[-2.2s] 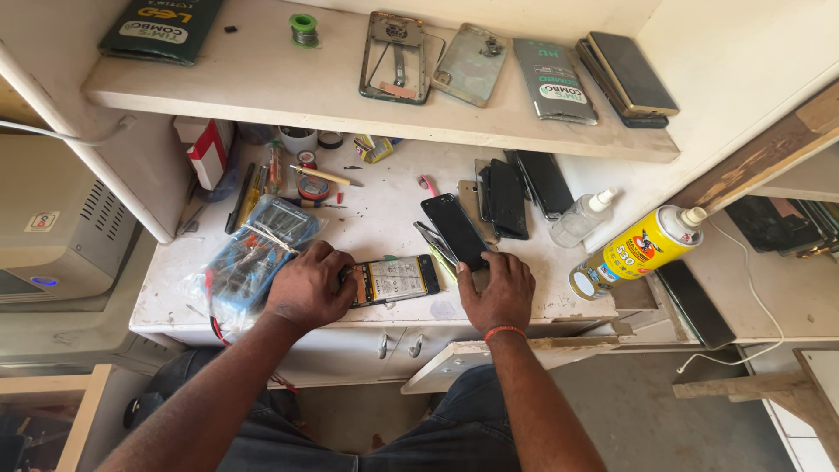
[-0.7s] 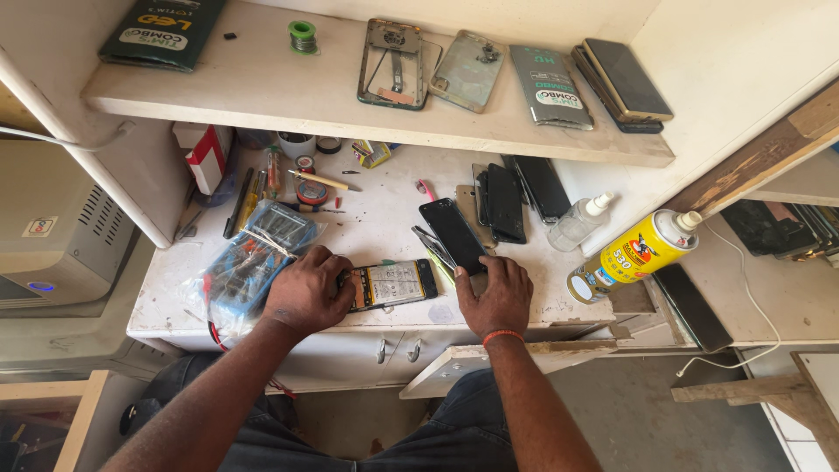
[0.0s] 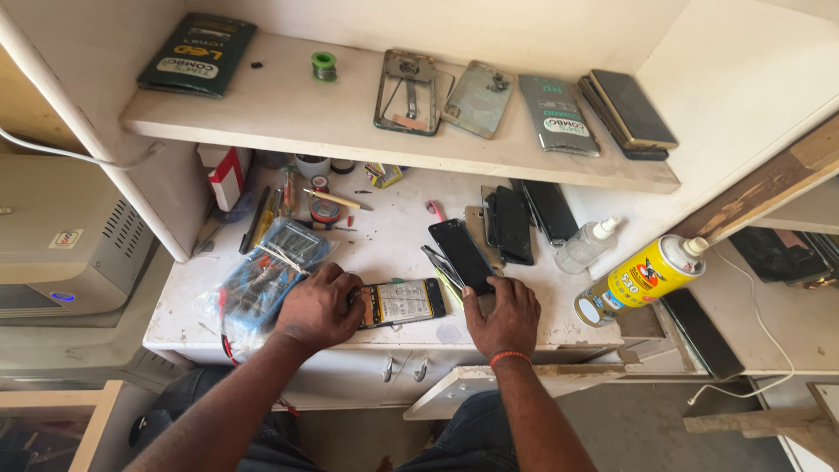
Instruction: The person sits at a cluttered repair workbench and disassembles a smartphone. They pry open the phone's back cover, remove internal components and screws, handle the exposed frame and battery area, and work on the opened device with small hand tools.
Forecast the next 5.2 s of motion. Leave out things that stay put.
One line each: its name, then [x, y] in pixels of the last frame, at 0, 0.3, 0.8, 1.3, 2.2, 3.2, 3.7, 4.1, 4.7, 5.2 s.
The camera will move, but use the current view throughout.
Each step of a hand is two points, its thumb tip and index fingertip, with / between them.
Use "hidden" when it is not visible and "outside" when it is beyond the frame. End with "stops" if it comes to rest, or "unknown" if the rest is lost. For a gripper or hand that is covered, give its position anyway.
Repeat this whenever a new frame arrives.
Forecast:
left hand: [361, 300]/[356, 287] [365, 296]/[360, 284] [365, 316]/[360, 303] [377, 312]/[371, 296] [377, 326]/[372, 312] [357, 317]/[351, 304] [376, 333]/[358, 300] [372, 317]/[363, 296] [397, 329]/[371, 288] [391, 316]/[370, 275]
right hand: [467, 292]/[490, 280] [469, 288]/[492, 276] [474, 304]/[497, 291] [484, 300]/[506, 289] [485, 312]/[508, 299] [467, 307]/[491, 294] [471, 303]/[495, 291] [480, 297]/[503, 281] [486, 289]/[505, 277] [485, 288]/[505, 274]

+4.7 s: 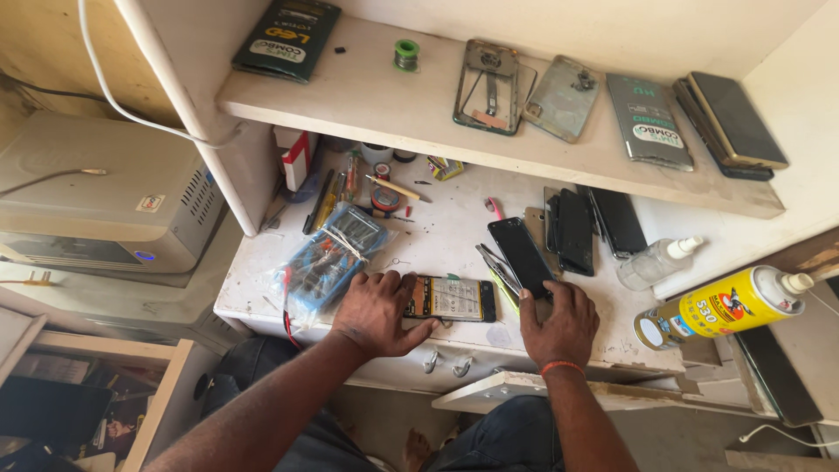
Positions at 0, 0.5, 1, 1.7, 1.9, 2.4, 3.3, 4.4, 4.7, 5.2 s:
gold-edged smartphone: [737, 118] [737, 118] [737, 118] [737, 118] [713, 107] [713, 101] [717, 111] [720, 122] stops
left hand: [430, 325]/[407, 281] [426, 311]/[408, 268] [414, 310]/[402, 271] [409, 306]/[398, 270] [408, 305]/[396, 269] [407, 303]/[396, 269] [409, 303]/[398, 268] [402, 307]/[397, 271] [402, 305]/[394, 268] [393, 295]/[400, 267]
right hand: [525, 295]/[547, 284] [525, 293]/[547, 281] [521, 297]/[545, 286] [714, 148]/[749, 118] [697, 151]/[723, 143] [714, 135]/[743, 123] [697, 147]/[729, 144] [488, 298]/[498, 278] [503, 299]/[514, 282] [514, 295]/[521, 294]

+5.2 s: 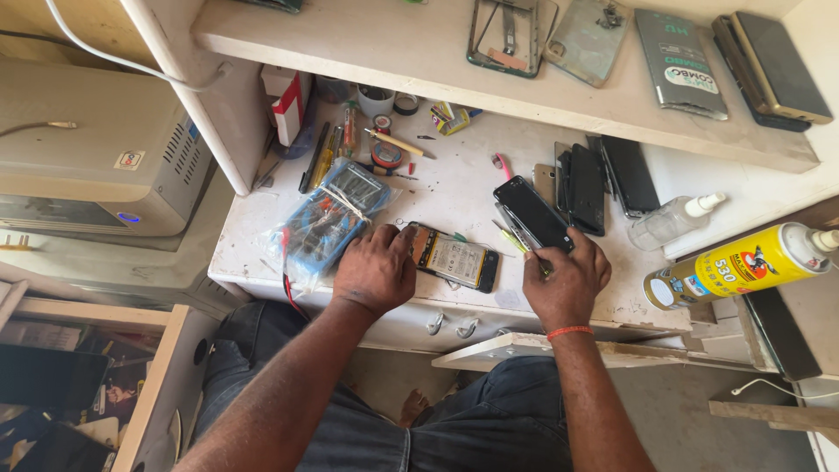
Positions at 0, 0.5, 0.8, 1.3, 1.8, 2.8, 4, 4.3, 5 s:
thin metal pry tool: [525, 232] [525, 232] [525, 232] [525, 232] [525, 232] [525, 232] [525, 232] [528, 245] [591, 268]
metal tweezers: [520, 236] [512, 285] [459, 282] [452, 280] [459, 266] [506, 218] [516, 233] stops
left hand: [405, 257]/[411, 228] [405, 256]/[411, 228] [407, 258]/[411, 238] [408, 257]/[412, 239] [423, 260]/[412, 241] [416, 259]/[413, 238] [415, 263]/[413, 237] stops
right hand: [529, 258]/[536, 256] [496, 275]/[501, 261] [454, 283]/[458, 258] [463, 242]/[467, 242] [474, 256]/[471, 245] [491, 240]/[486, 229] [578, 271]/[578, 267] [555, 269]/[556, 262] [641, 247]/[626, 249]

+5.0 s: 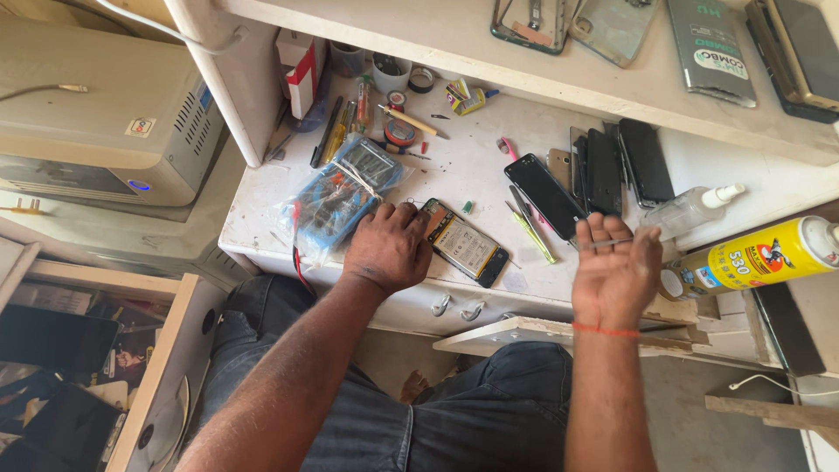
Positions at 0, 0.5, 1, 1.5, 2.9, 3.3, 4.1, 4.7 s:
thin metal pry tool: [611, 243] [469, 219] [495, 210] [498, 197] hidden [544, 208] [524, 233] [513, 214]
right hand: [653, 232]/[639, 233] [463, 229]/[450, 215] [461, 229]/[450, 215] [461, 231]/[445, 210] [500, 181]/[500, 181] [589, 167]/[545, 192] [538, 197]/[533, 213] [508, 202]/[502, 214]

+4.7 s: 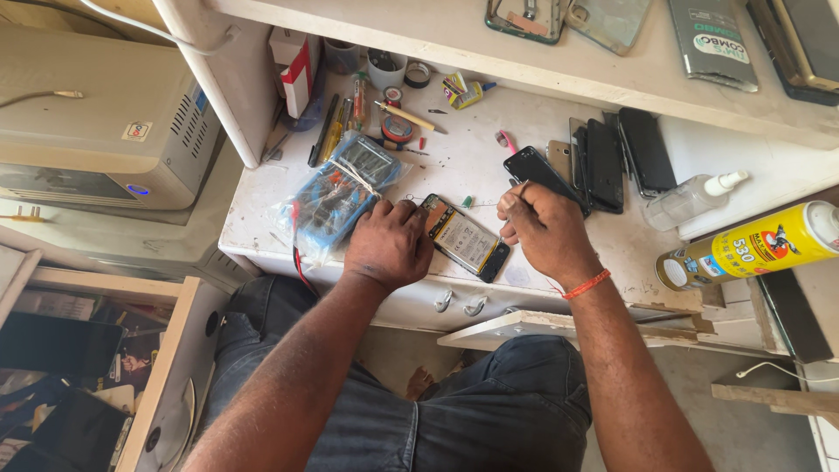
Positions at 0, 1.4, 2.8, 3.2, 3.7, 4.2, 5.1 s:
flat phone battery with yellow edges: [467, 240] [467, 236] [468, 237] [465, 234] [467, 232] [466, 232] [529, 247]
thin metal pry tool: [514, 210] [556, 263] [519, 251] [551, 254] [557, 225] [539, 219] hidden
right hand: [509, 198]/[503, 210] [571, 257]/[549, 254] [526, 249]/[519, 243] [561, 243]/[540, 243] [563, 244]/[545, 239] [460, 250]/[494, 215] [538, 265]/[548, 267]

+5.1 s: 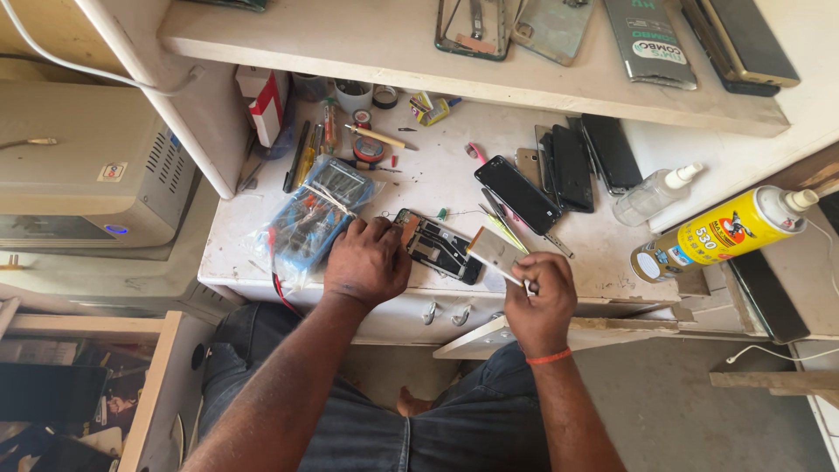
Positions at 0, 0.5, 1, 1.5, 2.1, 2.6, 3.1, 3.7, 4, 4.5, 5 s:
opened smartphone chassis: [438, 246] [439, 247] [438, 246] [436, 242] [430, 239] [430, 239] [441, 245] [429, 256] [427, 262] [427, 256] [416, 258]
flat phone battery with yellow edges: [501, 256] [500, 266] [502, 256] [478, 262] [468, 254] [476, 282] [506, 250] stops
thin metal pry tool: hidden hidden hidden [502, 279] [498, 265] [507, 291] [525, 235] [513, 222] [513, 222] hidden hidden
left hand: [400, 250]/[398, 233] [400, 251]/[397, 231] [400, 251]/[397, 232] [409, 245]/[402, 222] [461, 262]/[447, 268] [469, 286]/[466, 287] [387, 241]/[385, 236] [386, 242]/[382, 242] [395, 247]/[381, 239] [395, 248]/[383, 240] [384, 253]/[381, 242]
right hand: [512, 272]/[521, 273] [496, 291]/[510, 266] [497, 263]/[512, 258] [480, 272]/[483, 261] [470, 258]/[487, 270] [487, 286]/[487, 293] [520, 243]/[535, 238] [433, 299]/[477, 269] [463, 254]/[466, 242] [451, 225]/[453, 221] [429, 252]/[417, 238]

